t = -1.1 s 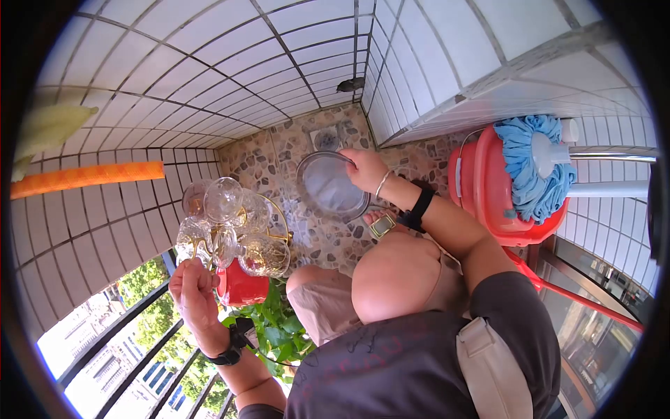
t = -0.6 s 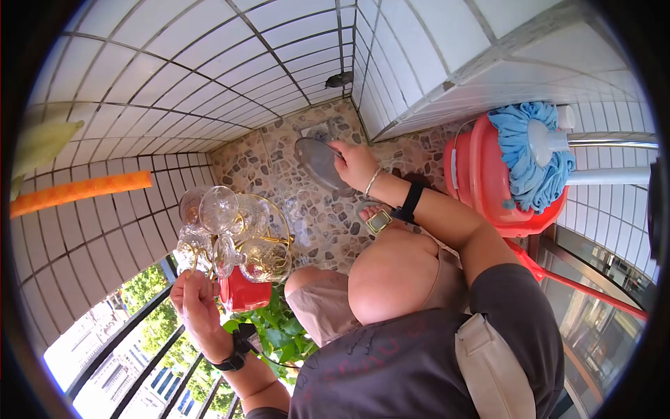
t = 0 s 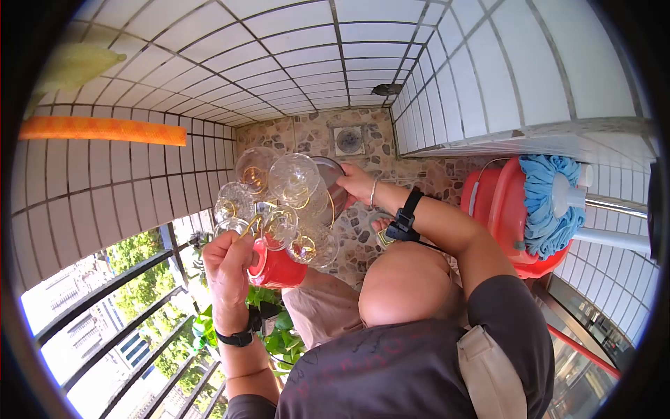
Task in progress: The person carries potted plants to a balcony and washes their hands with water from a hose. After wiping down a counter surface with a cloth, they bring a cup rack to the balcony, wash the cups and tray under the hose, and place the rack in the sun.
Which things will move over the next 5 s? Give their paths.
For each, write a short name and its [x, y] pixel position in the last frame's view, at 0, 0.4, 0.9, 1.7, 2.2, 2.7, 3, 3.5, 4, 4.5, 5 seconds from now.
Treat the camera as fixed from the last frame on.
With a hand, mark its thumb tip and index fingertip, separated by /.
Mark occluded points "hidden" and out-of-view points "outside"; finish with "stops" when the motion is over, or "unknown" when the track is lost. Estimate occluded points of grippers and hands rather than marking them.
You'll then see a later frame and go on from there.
gold cup rack with glasses and red cup: [274, 218] [295, 200] [310, 194] [302, 200] [307, 208] [304, 207] [304, 206] [297, 189] [267, 195] [190, 280] hidden
round translucent gray tray: [322, 191] [331, 191] [346, 196] [322, 188] [331, 191] [327, 197] [328, 194] [321, 172] [283, 183] hidden hidden
left hand: [246, 233]/[241, 258] [282, 214]/[278, 235] [297, 219]/[293, 237] [280, 234]/[281, 250] [279, 242]/[279, 257] [279, 242]/[279, 260] [284, 238]/[285, 254] [267, 220]/[268, 239] [237, 223]/[236, 245] [194, 319]/[196, 346] unknown
right hand: [338, 178]/[328, 171] [350, 176]/[339, 168] [358, 173]/[346, 175] [339, 156]/[322, 174] [340, 165]/[329, 167] [329, 165]/[324, 170] [327, 164]/[319, 169] [347, 162]/[342, 172] [419, 202]/[420, 199] [403, 234]/[391, 206] [547, 348]/[548, 338]

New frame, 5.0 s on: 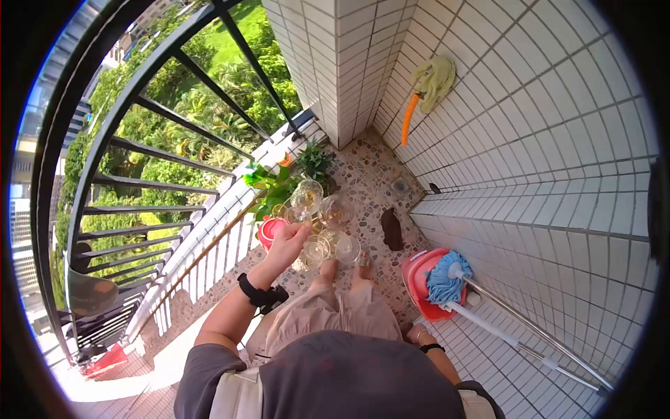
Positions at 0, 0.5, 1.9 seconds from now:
gold cup rack with glasses and red cup: [314, 223] [223, 338] [184, 341]
left hand: [310, 223]/[307, 240] [212, 333]/[221, 341] [186, 344]/[189, 345]
right hand: [409, 330]/[410, 329] [416, 306]/[419, 303] [226, 330]/[232, 329]

